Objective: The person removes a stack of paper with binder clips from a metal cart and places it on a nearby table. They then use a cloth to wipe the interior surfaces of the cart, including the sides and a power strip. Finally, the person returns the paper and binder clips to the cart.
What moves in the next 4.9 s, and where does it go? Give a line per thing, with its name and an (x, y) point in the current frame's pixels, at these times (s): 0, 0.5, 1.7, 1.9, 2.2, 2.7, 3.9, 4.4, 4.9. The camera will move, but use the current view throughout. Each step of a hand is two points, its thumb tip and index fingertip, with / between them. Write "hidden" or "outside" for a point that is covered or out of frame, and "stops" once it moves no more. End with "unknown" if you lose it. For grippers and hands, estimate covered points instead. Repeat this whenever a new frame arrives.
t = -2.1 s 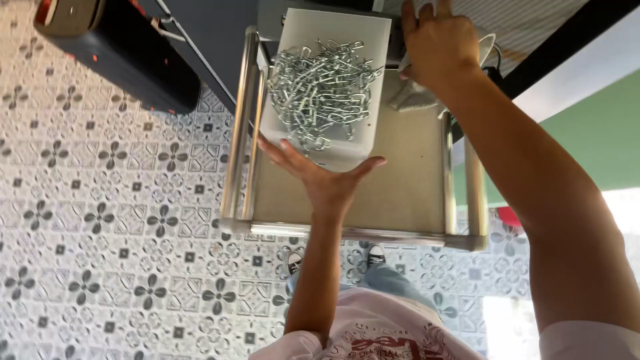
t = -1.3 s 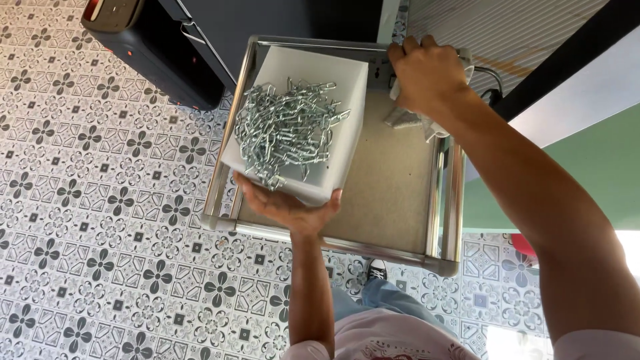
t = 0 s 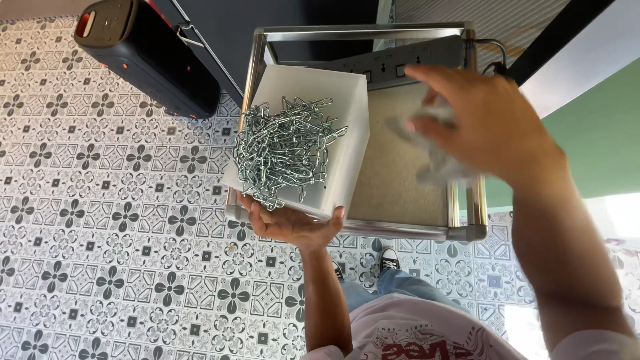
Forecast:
white plastic box topped with metal chain: (298, 142) (324, 165) outside outside outside outside outside hidden hidden
grey cleaning cloth: (436, 145) (392, 216) outside outside outside outside outside outside outside
left hand: (339, 206)/(257, 208) (355, 227)/(265, 207) outside outside unknown
right hand: (417, 120)/(410, 66) (363, 198)/(380, 132) outside outside outside outside outside outside outside

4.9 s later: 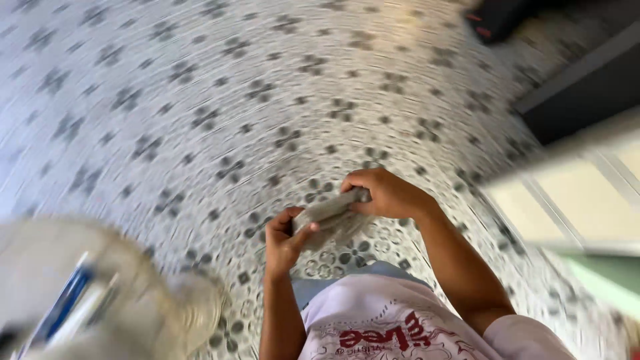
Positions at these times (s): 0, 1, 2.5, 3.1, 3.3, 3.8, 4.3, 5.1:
grey cleaning cloth: (330, 215) (505, 115) outside (572, 5) (598, 36) outside outside (577, 1)
left hand: (323, 228)/(312, 216) (541, 80)/(550, 74) outside outside outside outside outside outside
right hand: (354, 210)/(349, 197) (535, 137)/(511, 125) outside (573, 14)/(559, 12) (613, 18)/(598, 13) outside (582, 10)/outside (558, 17)/(564, 5)

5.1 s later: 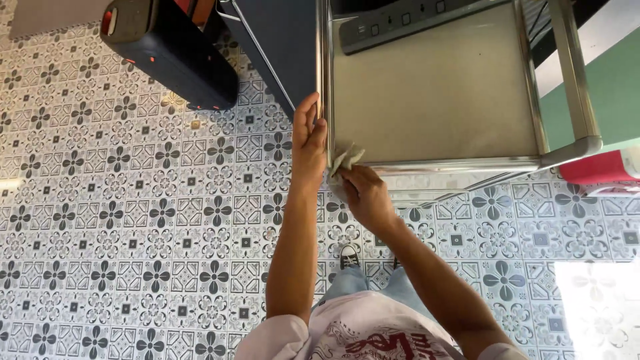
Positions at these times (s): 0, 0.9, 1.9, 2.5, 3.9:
grey cleaning cloth: (345, 163) (324, 107) (327, 22) (323, 23) (341, 60)
left hand: (324, 120)/(317, 96) (312, 131)/(294, 108) (324, 129)/(303, 104) (321, 141)/(302, 109) (349, 112)/(358, 106)
right hand: (345, 182)/(340, 173) (326, 111)/(322, 102) (329, 47)/(324, 42) (326, 30)/(321, 20) (334, 91)/(327, 81)

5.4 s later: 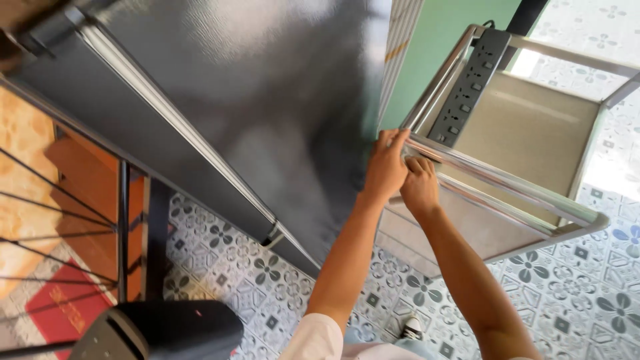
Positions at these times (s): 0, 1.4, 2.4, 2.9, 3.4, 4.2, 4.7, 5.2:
grey cleaning cloth: hidden (423, 169) (469, 199) outside (566, 110) (509, 67) (514, 70) (495, 94)
dark grey power strip: (470, 88) (470, 88) (470, 88) (504, 86) (488, 87) (512, 59) (513, 62) (507, 63)
left hand: (401, 155)/(410, 131) (410, 148)/(402, 129) (421, 141)/(414, 123) (504, 147)/(487, 109) (492, 140)/(471, 88) (526, 99)/(496, 46) (529, 97)/(491, 45) (523, 103)/(488, 52)
right hand: (399, 167)/(398, 167) (417, 175)/(418, 171) (469, 204)/(465, 201) outside (553, 123)/(568, 102) (485, 85)/(490, 67) (497, 96)/(495, 77) (480, 125)/(476, 122)

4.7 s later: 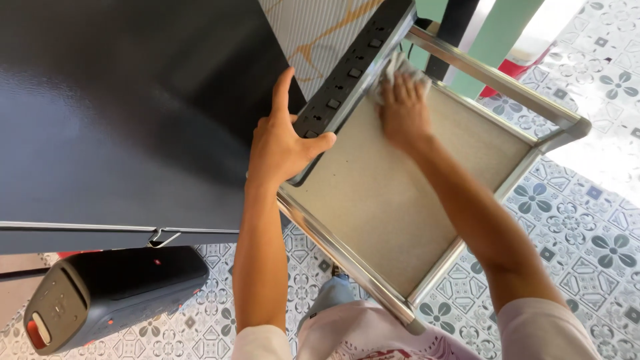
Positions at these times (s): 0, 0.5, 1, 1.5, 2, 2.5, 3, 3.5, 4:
grey cleaning cloth: (398, 75) (371, 104) (346, 132) (372, 133) (345, 166) (317, 199) (367, 207) (399, 230) (422, 181)
dark grey power strip: (352, 80) (346, 80) (338, 85) (338, 91) (340, 92) (332, 99) (314, 104) (315, 96) (325, 85)
left hand: (326, 141)/(285, 71) (325, 145)/(284, 78) (326, 147)/(282, 82) (327, 147)/(281, 86) (328, 147)/(283, 87) (324, 148)/(279, 91) (319, 139)/(273, 82) (318, 138)/(281, 83) (322, 137)/(276, 80)
right hand: (373, 107)/(381, 81) (336, 146)/(333, 141) (322, 166)/(325, 164) (358, 150)/(359, 134) (305, 197)/(293, 181) (340, 216)/(320, 202) (393, 240)/(377, 231) (451, 242)/(421, 246) (447, 196)/(435, 187)

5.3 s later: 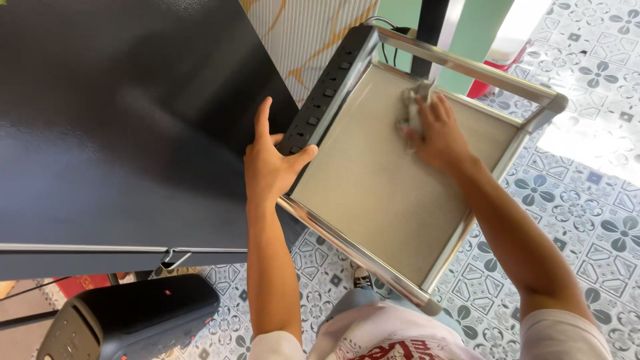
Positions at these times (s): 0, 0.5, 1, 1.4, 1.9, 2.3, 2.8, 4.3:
grey cleaning cloth: (416, 108) (397, 87) (380, 68) (412, 75) (448, 95) (394, 63) (294, 128) (377, 63)
dark grey power strip: (328, 92) (312, 79) (315, 84) (317, 79) (317, 77) (322, 82) (320, 77) (320, 92)
left hand: (310, 153)/(268, 102) (304, 142)/(252, 89) (306, 142)/(250, 95) (308, 140)/(254, 92) (309, 138)/(253, 90) (313, 146)/(259, 97) (306, 161)/(260, 109) (308, 157)/(252, 101)
right hand: (408, 127)/(418, 94) (315, 153)/(316, 143) (385, 94)/(381, 84) (419, 92)/(418, 77) (451, 106)/(453, 95) (397, 89)/(395, 77) (316, 128)/(311, 127) (370, 60)/(378, 63)

